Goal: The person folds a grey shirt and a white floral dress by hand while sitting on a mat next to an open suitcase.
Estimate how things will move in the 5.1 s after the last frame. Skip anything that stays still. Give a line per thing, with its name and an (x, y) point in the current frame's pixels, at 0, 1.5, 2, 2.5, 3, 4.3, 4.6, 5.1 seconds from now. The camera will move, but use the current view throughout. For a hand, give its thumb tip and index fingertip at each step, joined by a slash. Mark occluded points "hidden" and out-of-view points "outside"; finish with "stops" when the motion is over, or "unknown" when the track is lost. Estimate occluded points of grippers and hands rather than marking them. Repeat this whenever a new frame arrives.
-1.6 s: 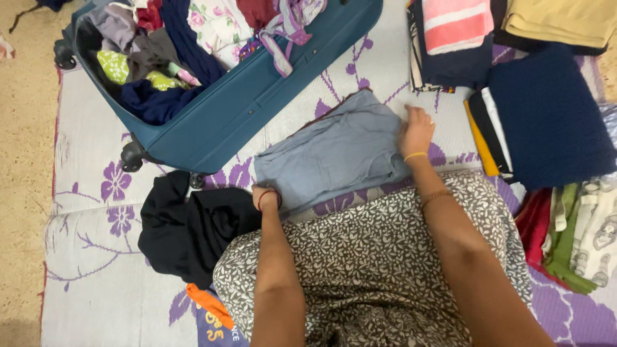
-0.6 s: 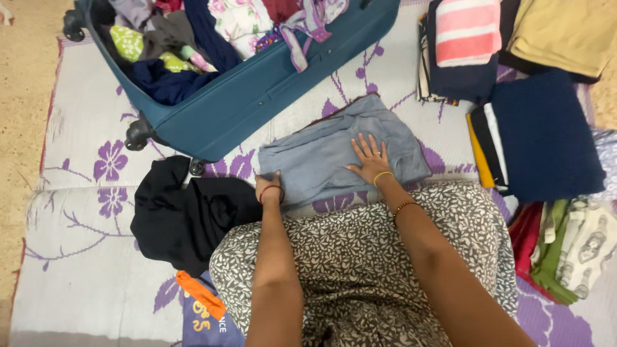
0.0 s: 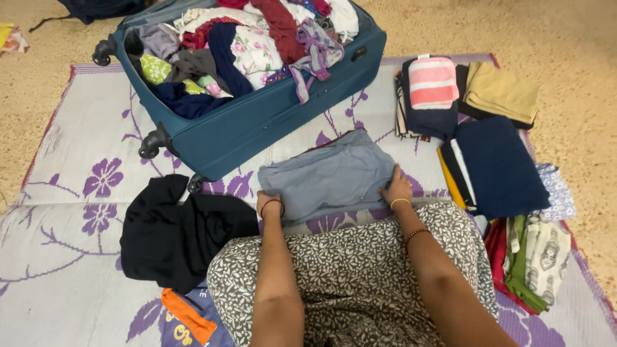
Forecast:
left hand: (279, 193)/(262, 192) (341, 206)/(322, 178) (320, 186)/(301, 168) (281, 187)/(253, 181) (279, 197)/(256, 199) (343, 169)/(326, 156) (364, 170)/(347, 156) (340, 187)/(324, 163)
right hand: (377, 191)/(400, 162) (330, 175)/(341, 153) unknown

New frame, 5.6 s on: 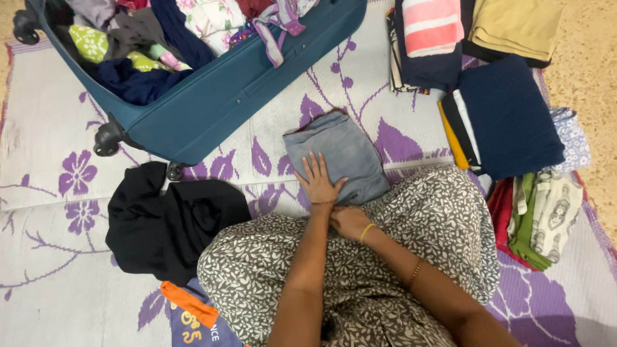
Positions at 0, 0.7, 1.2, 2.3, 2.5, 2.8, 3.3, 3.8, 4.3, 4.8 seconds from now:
grey shirt: (336, 157) (336, 157) (336, 157) (344, 166) (345, 167) (340, 163) (345, 160) (351, 164) (350, 167) (380, 108)
left hand: (348, 178)/(318, 152) (347, 195)/(323, 165) (352, 193)/(322, 166) (331, 211)/(315, 198) (333, 200)/(324, 200) (331, 192)/(328, 197) (343, 193)/(312, 184) (334, 186)/(326, 181) (347, 191)/(345, 186) (363, 214)/(344, 195)
right hand: (330, 225)/(327, 215) (327, 175)/(333, 151) (319, 160)/(328, 136) (391, 178)/(384, 170) (388, 182)/(387, 174) (383, 184)/(380, 177) (365, 204)/(358, 172) (364, 213)/(358, 171) (377, 193)/(354, 171) (409, 125)/(397, 99)

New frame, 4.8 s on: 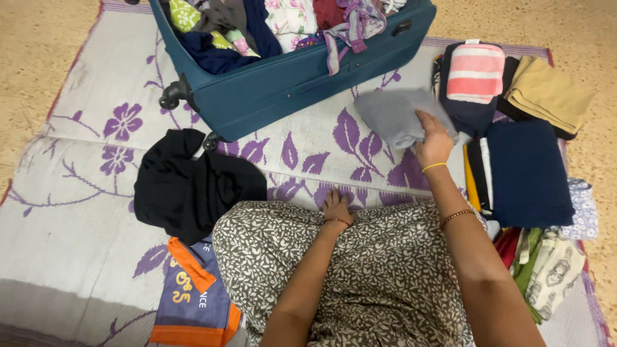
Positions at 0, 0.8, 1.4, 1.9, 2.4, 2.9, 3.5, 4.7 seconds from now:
grey shirt: (403, 118) (387, 150) stops
black garment: (193, 186) (193, 186) (193, 186) (193, 186) (193, 186) (193, 186) (193, 186) (161, 207)
left hand: (358, 217)/(345, 196) (353, 214)/(351, 191) (354, 207)/(353, 188) (389, 160)/(373, 138) (234, 262)/(233, 238) (230, 262)/(228, 254) (169, 231)/(172, 238) (154, 270)/(150, 277)
right hand: (423, 141)/(420, 115) (441, 182)/(449, 169) (441, 197)/(436, 197) (405, 218)/(400, 215) (401, 233)/(396, 226) (405, 230)/(402, 222) (384, 218)/(390, 204) (371, 158)/(386, 133)

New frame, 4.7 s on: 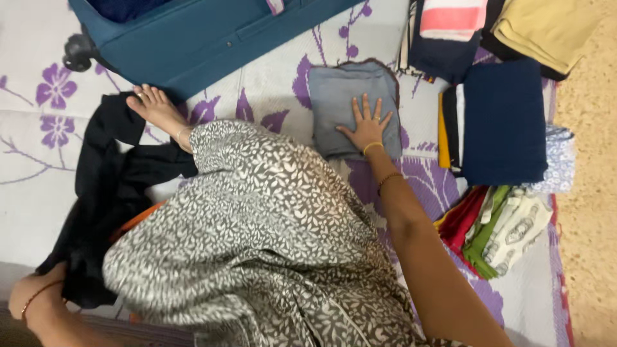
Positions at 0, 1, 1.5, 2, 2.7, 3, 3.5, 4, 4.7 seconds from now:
grey shirt: (354, 109) (354, 109) (354, 109) (345, 139) (344, 148) (345, 149) (345, 149) (345, 149) (335, 151)
black garment: (101, 202) (107, 234) stops
left hand: (100, 269)/(102, 273) (138, 193)/(142, 182) (337, 152)/(328, 143) (334, 144)/(330, 115) (338, 154)/(327, 119) (330, 144)/(324, 118) (321, 148)/(310, 121) (333, 166)/(323, 135) (321, 161)/(298, 142)
right hand: (336, 130)/(354, 99) (338, 137)/(353, 112) (337, 127)/(351, 111) (334, 124)/(345, 103) (348, 110)/(354, 100) (328, 139)/(330, 119) (352, 133)/(365, 113) (334, 152)/(338, 131) (343, 155)/(349, 131)

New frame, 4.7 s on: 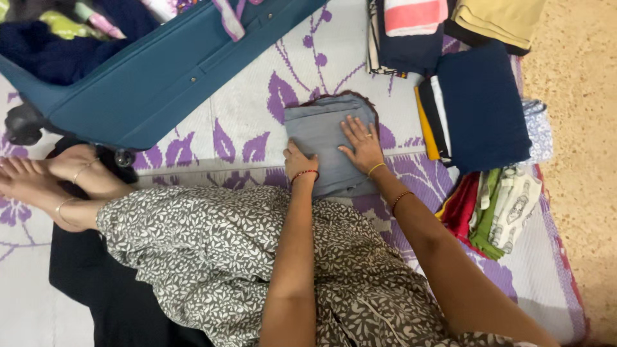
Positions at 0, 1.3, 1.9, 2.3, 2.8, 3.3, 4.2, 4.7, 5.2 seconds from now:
grey shirt: (331, 145) (364, 146) (505, 87) (496, 93) stops
white floral dress: (162, 9) (162, 9) (162, 9) (162, 9) (162, 9) (162, 9) outside hidden hidden
teal suitcase: (145, 48) (145, 48) (145, 48) (145, 48) (145, 48) (157, 25) stops
left hand: (318, 156)/(290, 140) (294, 134)/(304, 138) (298, 138)/(306, 141) (307, 138)/(311, 141) (315, 137)/(314, 140) (314, 135)/(312, 136) (322, 127)/(320, 128) (315, 127)/(314, 128) (303, 116)/(308, 119)
right hand: (340, 148)/(344, 122) (368, 136)/(363, 135) (512, 129)/(486, 109) (467, 120)/(463, 109) (184, 45)/(175, 13) (202, 63)/(208, 49) outside unknown

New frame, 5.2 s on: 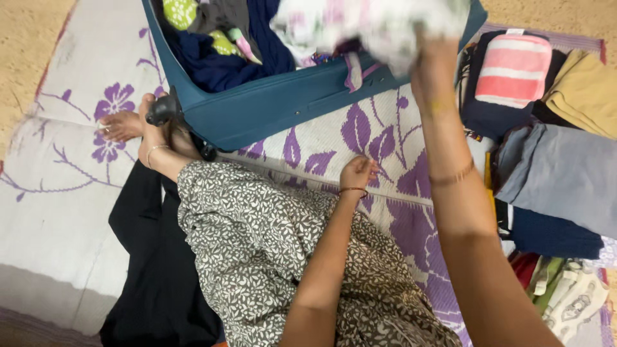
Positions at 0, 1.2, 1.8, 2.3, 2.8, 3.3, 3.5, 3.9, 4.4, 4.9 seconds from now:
white floral dress: hidden (372, 149) (366, 147) (388, 155) (481, 223) (496, 167) (502, 162) (460, 165) (451, 162) (463, 162)
left hand: (370, 159)/(373, 162) (359, 173)/(364, 163) (365, 188)/(370, 171) (364, 190)/(371, 175) (361, 174)/(366, 171) (375, 189)/(369, 180) (365, 176)/(358, 175) (334, 154)/(322, 151) (350, 182)/(348, 168) (340, 153)/(340, 144)

